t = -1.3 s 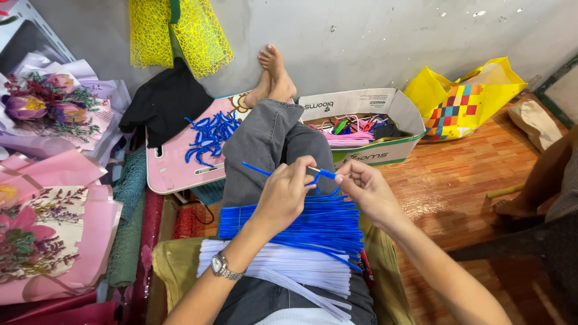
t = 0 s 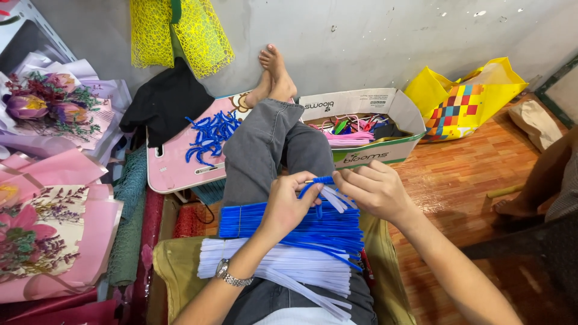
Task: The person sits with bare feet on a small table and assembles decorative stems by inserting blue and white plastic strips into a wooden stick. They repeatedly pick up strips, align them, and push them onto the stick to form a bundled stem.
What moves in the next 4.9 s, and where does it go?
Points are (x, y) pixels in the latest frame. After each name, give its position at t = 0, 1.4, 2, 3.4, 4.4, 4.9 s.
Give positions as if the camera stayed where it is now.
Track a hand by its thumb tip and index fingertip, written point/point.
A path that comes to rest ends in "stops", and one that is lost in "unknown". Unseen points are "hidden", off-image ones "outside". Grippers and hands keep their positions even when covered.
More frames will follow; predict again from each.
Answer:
blue and white pipe cleaner bunch: (325, 188) (242, 153) (249, 173) (287, 147) (289, 165) (292, 167)
thin wooden stick: hidden (351, 158) (346, 141) (309, 196) (348, 161) (351, 186)
left hand: (322, 185)/(327, 185) (238, 157)/(229, 135) (243, 180)/(236, 156) (286, 143)/(299, 143) (288, 165)/(295, 162) (296, 173)/(303, 160)
right hand: (343, 182)/(334, 179) (360, 169)/(360, 162) (349, 159)/(346, 150) (326, 200)/(326, 198) (355, 169)/(359, 173) (356, 194)/(364, 191)

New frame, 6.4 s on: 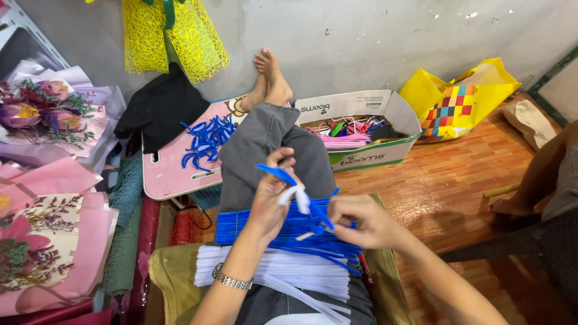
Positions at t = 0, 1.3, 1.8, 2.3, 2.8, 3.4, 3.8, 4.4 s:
blue and white pipe cleaner bunch: (298, 194) (290, 205) (292, 198) (315, 208) (298, 197) (313, 207) (302, 185) (297, 188)
left hand: (303, 185)/(302, 187) (299, 208)/(299, 206) (304, 191)/(300, 184) (317, 195)/(313, 195) (309, 203)/(303, 198) (308, 199)/(309, 197) (299, 186)/(295, 195) (297, 194)/(294, 198)
right hand: (324, 227)/(336, 230) (333, 210)/(335, 208) (332, 214)/(335, 219) (333, 199)/(337, 206) (331, 208)/(335, 208) (326, 204)/(331, 211) (327, 203)/(333, 209) (318, 196)/(318, 196)

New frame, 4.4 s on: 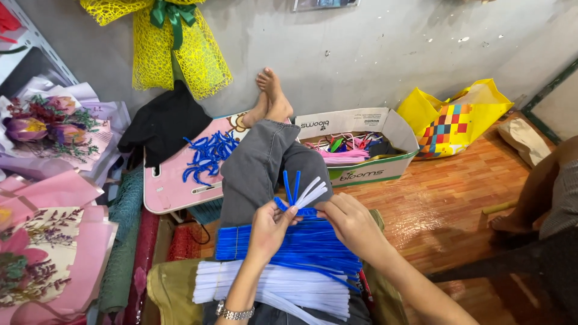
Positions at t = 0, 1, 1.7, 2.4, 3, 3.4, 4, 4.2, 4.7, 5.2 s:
blue and white pipe cleaner bunch: (297, 202) (272, 198) (279, 213) (261, 208) (283, 218) (288, 215) (286, 214) (303, 220) (308, 231) (318, 250)
left hand: (297, 208)/(294, 212) (274, 205)/(268, 195) (268, 218)/(278, 206) (262, 211)/(259, 215) (286, 220)/(287, 224) (292, 217)/(292, 228) (290, 217)/(289, 214) (296, 231)/(300, 214) (304, 235)/(306, 224) (316, 247)/(314, 250)
right hand: (318, 210)/(318, 210) (298, 216)/(297, 203) (294, 218)/(296, 208) (297, 211)/(301, 211) (339, 200)/(342, 203) (353, 203)/(353, 217) (346, 231)/(339, 229) (312, 232)/(310, 213) (320, 231)/(318, 235) (342, 222)/(346, 229)

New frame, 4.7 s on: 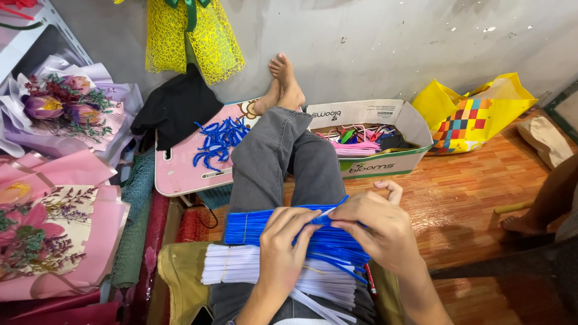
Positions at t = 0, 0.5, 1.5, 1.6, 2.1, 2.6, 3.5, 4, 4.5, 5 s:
blue and white pipe cleaner bunch: (322, 218) (331, 238) (357, 252) (354, 242) (284, 202) (301, 209) (320, 216) (322, 217) (320, 236) (324, 225)
left hand: (317, 223)/(320, 212) (329, 236)/(326, 238) (357, 247)/(346, 275) (347, 238)/(346, 257) (279, 202)/(284, 202) (297, 214)/(295, 221) (320, 222)/(320, 217) (319, 224)/(318, 224) (314, 241)/(315, 263) (319, 230)/(317, 233)
right hand: (335, 219)/(332, 223) (358, 211)/(362, 219) (431, 179)/(430, 181) (431, 178)/(430, 181) (391, 174)/(380, 158) (302, 238)/(286, 212) (329, 212)/(291, 186) (323, 220)/(294, 188) (305, 244)/(283, 209) (323, 226)/(291, 193)

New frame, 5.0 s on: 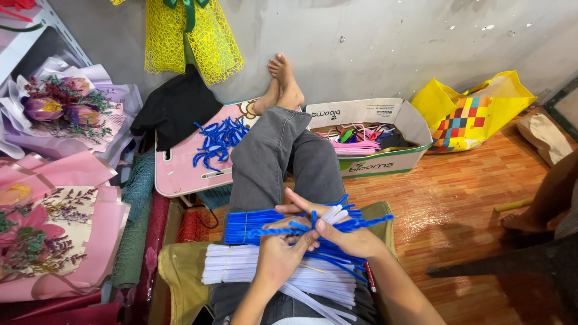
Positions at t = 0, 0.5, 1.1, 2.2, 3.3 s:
blue and white pipe cleaner bunch: (322, 223) (325, 235) (325, 216) (335, 231) (335, 223)
left hand: (318, 229)/(315, 232) (320, 239)/(316, 259) (312, 225)/(319, 240) (322, 237)/(327, 239) (320, 227)/(326, 219)
right hand: (321, 224)/(288, 192) (311, 243)/(281, 215) (315, 218)/(286, 193) (322, 240)/(284, 206) (321, 214)/(284, 195)

